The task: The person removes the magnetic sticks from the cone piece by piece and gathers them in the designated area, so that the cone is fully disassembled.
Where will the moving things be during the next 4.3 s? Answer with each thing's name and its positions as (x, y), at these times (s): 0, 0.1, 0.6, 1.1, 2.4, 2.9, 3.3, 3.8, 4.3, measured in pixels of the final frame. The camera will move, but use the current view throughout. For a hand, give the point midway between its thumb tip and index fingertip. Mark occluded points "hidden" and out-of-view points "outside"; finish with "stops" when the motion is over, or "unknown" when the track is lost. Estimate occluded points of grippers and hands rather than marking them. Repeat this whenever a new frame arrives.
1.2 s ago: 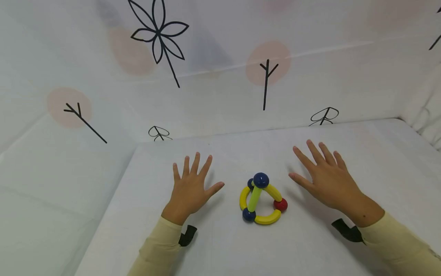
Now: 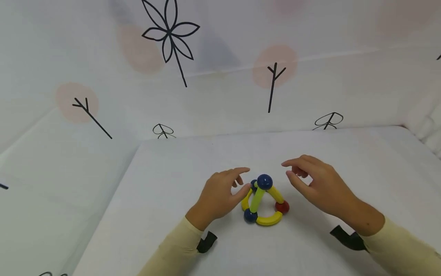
blue magnetic ball: (265, 182) (265, 182) (265, 182) (264, 182) (266, 182) (265, 182) (265, 182) (265, 182) (278, 168)
left hand: (256, 179) (262, 181) (274, 189) (276, 188) (276, 190) (276, 191) (276, 189) stops
right hand: (291, 172) (287, 174) (271, 178) (270, 182) (268, 184) (268, 185) (266, 186) (267, 184) (279, 172)

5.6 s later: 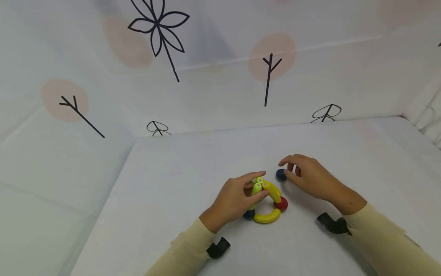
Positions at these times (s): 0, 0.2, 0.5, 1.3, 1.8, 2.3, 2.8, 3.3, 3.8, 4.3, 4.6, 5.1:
lime green straight magnetic stick: (254, 196) (253, 197) (251, 199) (229, 206) (225, 213) (223, 206) (227, 206) (231, 207) stops
lime green straight magnetic stick: (260, 180) (260, 180) (260, 180) (261, 182) (258, 182) (258, 178) (257, 177) (257, 178) (261, 181) (264, 180) (264, 177) (284, 154)
yellow straight magnetic stick: (272, 192) (272, 192) (272, 194) (299, 201) (300, 211) stops
ring of curved yellow sticks with blue and red balls: (263, 204) (263, 204) (263, 204) (262, 200) (258, 199) stops
left hand: (275, 185) (271, 186) (265, 189) (244, 211) (240, 215) (237, 208) (255, 182) (263, 178) stops
right hand: (287, 173) (283, 188) (278, 200) (300, 209) (306, 218) (302, 213) (277, 185) (261, 181) (264, 186) (266, 183) (266, 181) (285, 157)

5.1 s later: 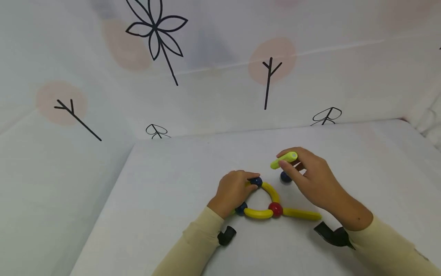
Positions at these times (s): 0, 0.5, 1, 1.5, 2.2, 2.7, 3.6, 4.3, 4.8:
lime green straight magnetic stick: (284, 160) (301, 158) (310, 168) (309, 168) (308, 171) stops
left hand: (265, 183) (265, 183) (265, 183) (265, 183) (265, 184) (272, 183) (286, 214) stops
right hand: (285, 163) (302, 155) (310, 165) (312, 165) (307, 160) (298, 188) (296, 217) stops

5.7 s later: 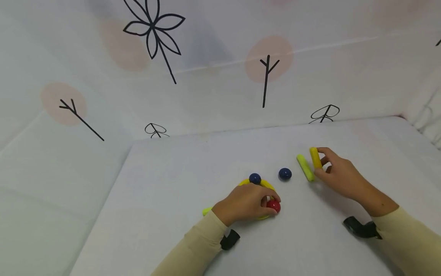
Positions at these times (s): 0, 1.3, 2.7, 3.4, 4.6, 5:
lime green straight magnetic stick: (207, 211) (207, 211) hidden (212, 190) (246, 178) (251, 180)
ring of curved yellow sticks with blue and red balls: (256, 198) (257, 198) (257, 200) (254, 206) (250, 219) (250, 220)
left hand: (285, 210) (285, 209) (247, 201) (244, 196) (252, 199) (254, 199)
right hand: (322, 160) (321, 165) (270, 190) (271, 193) (260, 189) (256, 187)

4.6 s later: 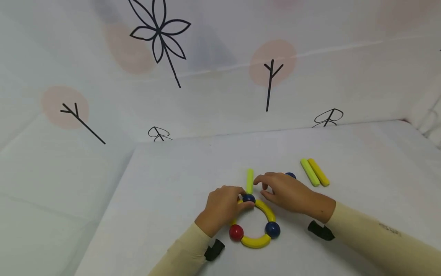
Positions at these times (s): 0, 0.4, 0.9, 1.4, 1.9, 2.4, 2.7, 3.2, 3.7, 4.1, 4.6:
lime green straight magnetic stick: (250, 181) (255, 183) (255, 184) (255, 182) (264, 178) (307, 167) (323, 164) (329, 166) (325, 168) stops
right hand: (264, 193) (259, 191) (260, 194) (259, 191) (269, 181) (312, 171) (330, 168) (334, 170) (333, 175) (331, 177) (313, 182)

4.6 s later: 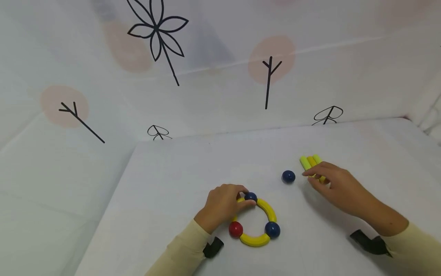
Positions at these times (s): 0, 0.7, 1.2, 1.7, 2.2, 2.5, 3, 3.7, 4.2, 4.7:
ring of curved yellow sticks with blue and red balls: (254, 222) (261, 221) (262, 225) (261, 224) (261, 224) (261, 224) (259, 223) (256, 222) (255, 219) (253, 216)
left hand: (258, 201) (261, 201) (264, 204) (264, 204) (264, 203) (263, 203) (259, 201) (252, 198) (249, 195) (246, 193)
right hand: (312, 179) (268, 203) (268, 207) (270, 207) (269, 207) (270, 207) (273, 206) (276, 207) (274, 203) (277, 210)

